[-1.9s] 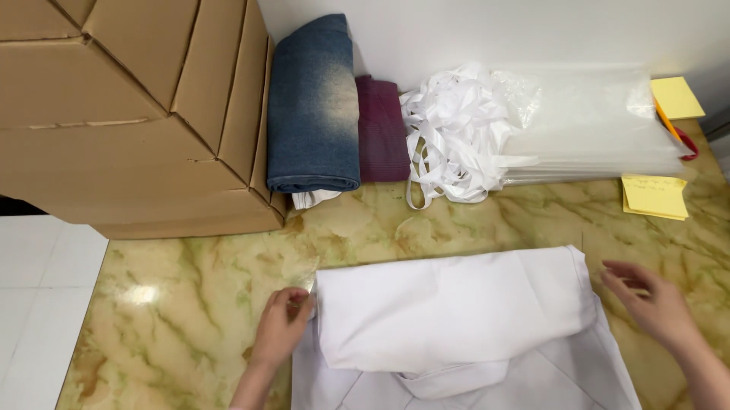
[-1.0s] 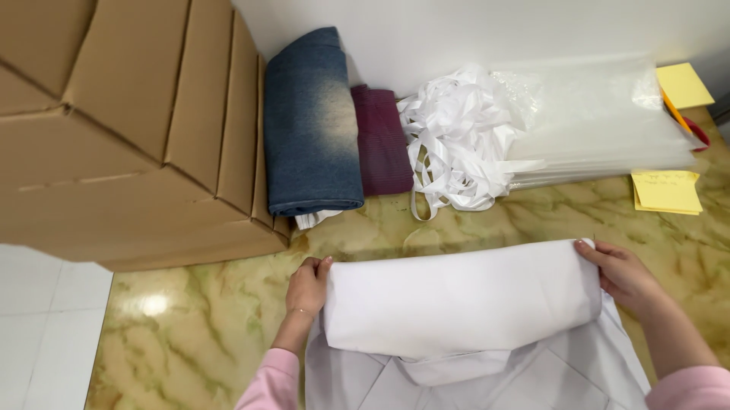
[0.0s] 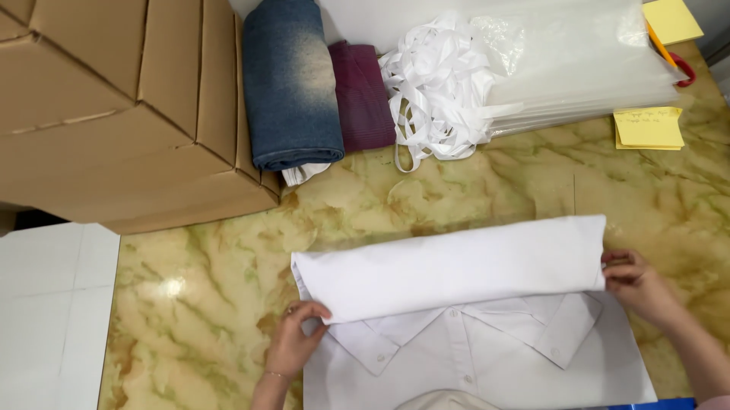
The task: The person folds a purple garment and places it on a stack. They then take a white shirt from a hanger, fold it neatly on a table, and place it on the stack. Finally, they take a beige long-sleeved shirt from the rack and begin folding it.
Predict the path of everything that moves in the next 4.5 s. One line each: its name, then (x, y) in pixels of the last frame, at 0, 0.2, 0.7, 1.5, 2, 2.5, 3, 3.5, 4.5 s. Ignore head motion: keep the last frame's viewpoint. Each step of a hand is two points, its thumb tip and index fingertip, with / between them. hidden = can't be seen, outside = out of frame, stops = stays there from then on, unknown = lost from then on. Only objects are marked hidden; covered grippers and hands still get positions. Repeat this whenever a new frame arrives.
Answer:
white collared shirt: (462, 313) (461, 324) (463, 314) (458, 294) (463, 321) (459, 314) (456, 313) (458, 306) (442, 279)
left hand: (325, 325)/(328, 318) (298, 320)/(302, 304) (441, 275)/(429, 241) (324, 247)/(312, 235) (317, 319)/(317, 324) (440, 276)/(431, 244) (287, 283)/(270, 260) (340, 286)/(337, 258) (456, 300)/(446, 256)
right hand: (600, 279)/(596, 275) (628, 272)/(610, 257) (436, 269)/(430, 241) (560, 210)/(567, 196) (602, 289)/(571, 279) (441, 280)/(430, 254) (588, 251)/(601, 223) (545, 256)/(534, 220) (428, 277)/(421, 246)

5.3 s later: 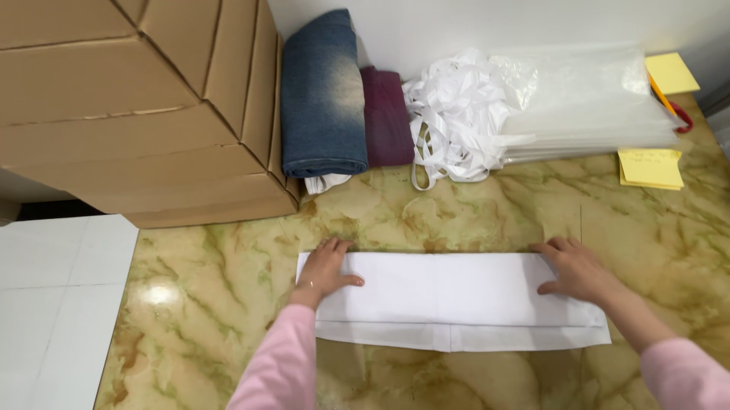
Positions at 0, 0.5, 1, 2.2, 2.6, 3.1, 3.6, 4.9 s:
white collared shirt: (451, 300) (462, 351) (459, 371) (464, 362) (524, 361) (527, 346) (517, 343) (521, 340)
left hand: (363, 284)/(353, 243) (332, 368)/(362, 345) (440, 385)/(436, 348) outside/(316, 399) (589, 377)/(553, 354) (586, 334)/(585, 337) (461, 339)/(451, 317) (509, 361)/(505, 322)
right hand: (539, 293)/(532, 247) (591, 370)/(569, 353) (476, 375)/(480, 345) (462, 372)/(464, 346) (477, 354)/(461, 376) (585, 387)/(577, 382) (558, 322)/(569, 338) (511, 332)/(517, 297)

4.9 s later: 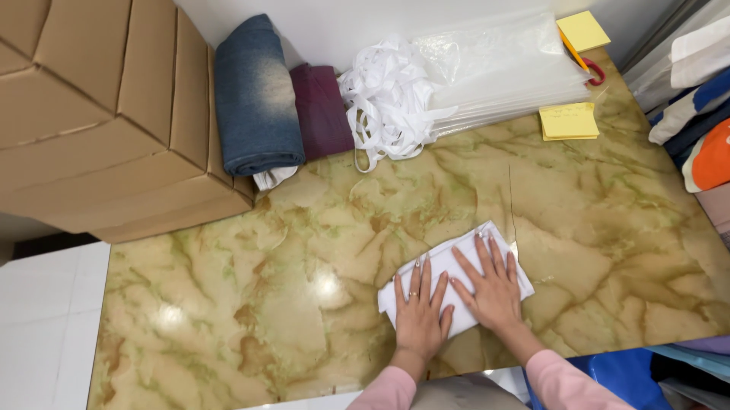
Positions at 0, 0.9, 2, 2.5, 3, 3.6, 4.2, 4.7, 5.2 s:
white collared shirt: (454, 282) (425, 245) (332, 109) (318, 96) (315, 94) (337, 127) stops
left hand: (453, 306)/(446, 272) (402, 258)/(400, 258) (294, 136)/(270, 101) (339, 148)/(325, 116) (336, 147)/(323, 112) (505, 266)/(496, 234) outside unknown
right hand: (452, 280)/(454, 248) (441, 245)/(450, 235) (322, 84)/(345, 79) (296, 88)/(291, 66) (392, 116)/(392, 103) outside/(726, 366) outside unknown

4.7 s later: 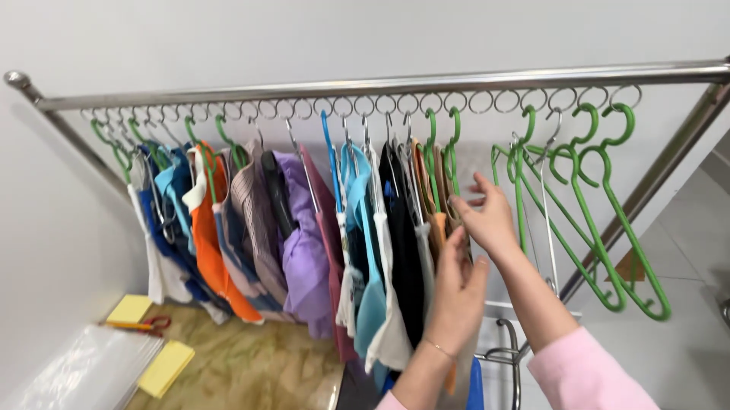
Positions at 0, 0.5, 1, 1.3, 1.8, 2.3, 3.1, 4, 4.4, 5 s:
beige printed long-sleeved shirt: (462, 256) (497, 283) (530, 350) outside (513, 356) (506, 362) outside outside outside outside
green plastic hanger: (453, 171) (470, 170) (524, 302) (598, 339) (503, 216) (517, 217) (517, 217) hidden hidden hidden
left hand: (481, 257)/(465, 227) (492, 242)/(494, 241) outside (533, 373)/(540, 387) (514, 323)/(516, 327) (501, 316)/(507, 319) outside outside unknown
right hand: (454, 196)/(476, 173) (472, 187)/(476, 183) (506, 267)/(500, 259) (537, 300)/(538, 304) (506, 177)/(507, 177) (531, 204)/(533, 182) outside outside outside outside

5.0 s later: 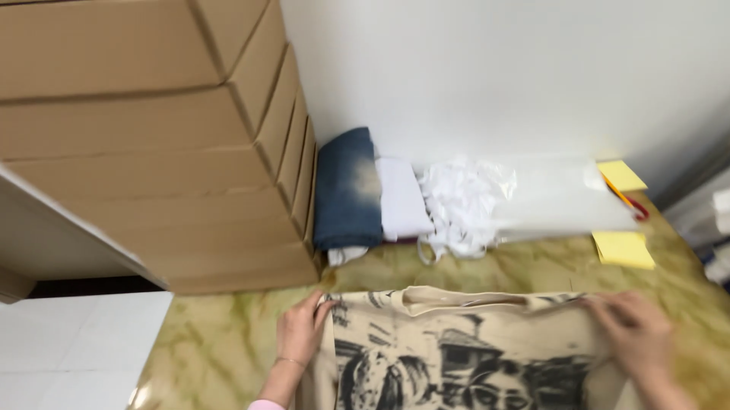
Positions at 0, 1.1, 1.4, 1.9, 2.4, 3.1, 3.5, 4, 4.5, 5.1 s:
beige printed long-sleeved shirt: (468, 359) (446, 358) (443, 388) (450, 400) (449, 396) (442, 382) (440, 380) (437, 392) (454, 392) (467, 392)
left hand: (335, 303)/(325, 305) outside/(383, 385) outside outside outside outside outside (208, 368)/(217, 359) outside (358, 346)/(350, 347)
right hand: (589, 304)/(592, 301) outside/(501, 383) outside/(577, 406) outside (622, 384)/(640, 353) outside/(476, 385) outside/(476, 384) outside/(475, 381) outside outside

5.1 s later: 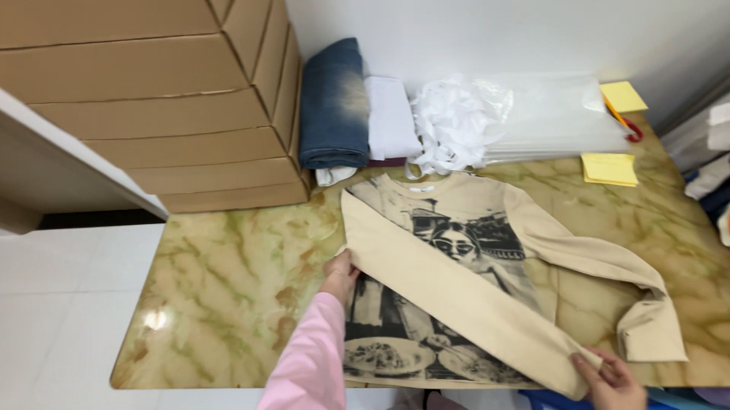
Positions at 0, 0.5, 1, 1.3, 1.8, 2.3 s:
beige printed long-sleeved shirt: (447, 279) (447, 278) (439, 260) (431, 268) (426, 259) (420, 262)
left hand: (351, 247)/(344, 250) (349, 261)/(330, 246) (385, 234)/(384, 206) (364, 208)/(361, 182) (389, 259)/(395, 231) (448, 310)/(464, 293)
right hand: (577, 352)/(590, 347) (556, 334)/(579, 305) (401, 287)/(409, 260) (518, 359)/(541, 336) (448, 310)/(467, 289) (548, 379)/(551, 402)

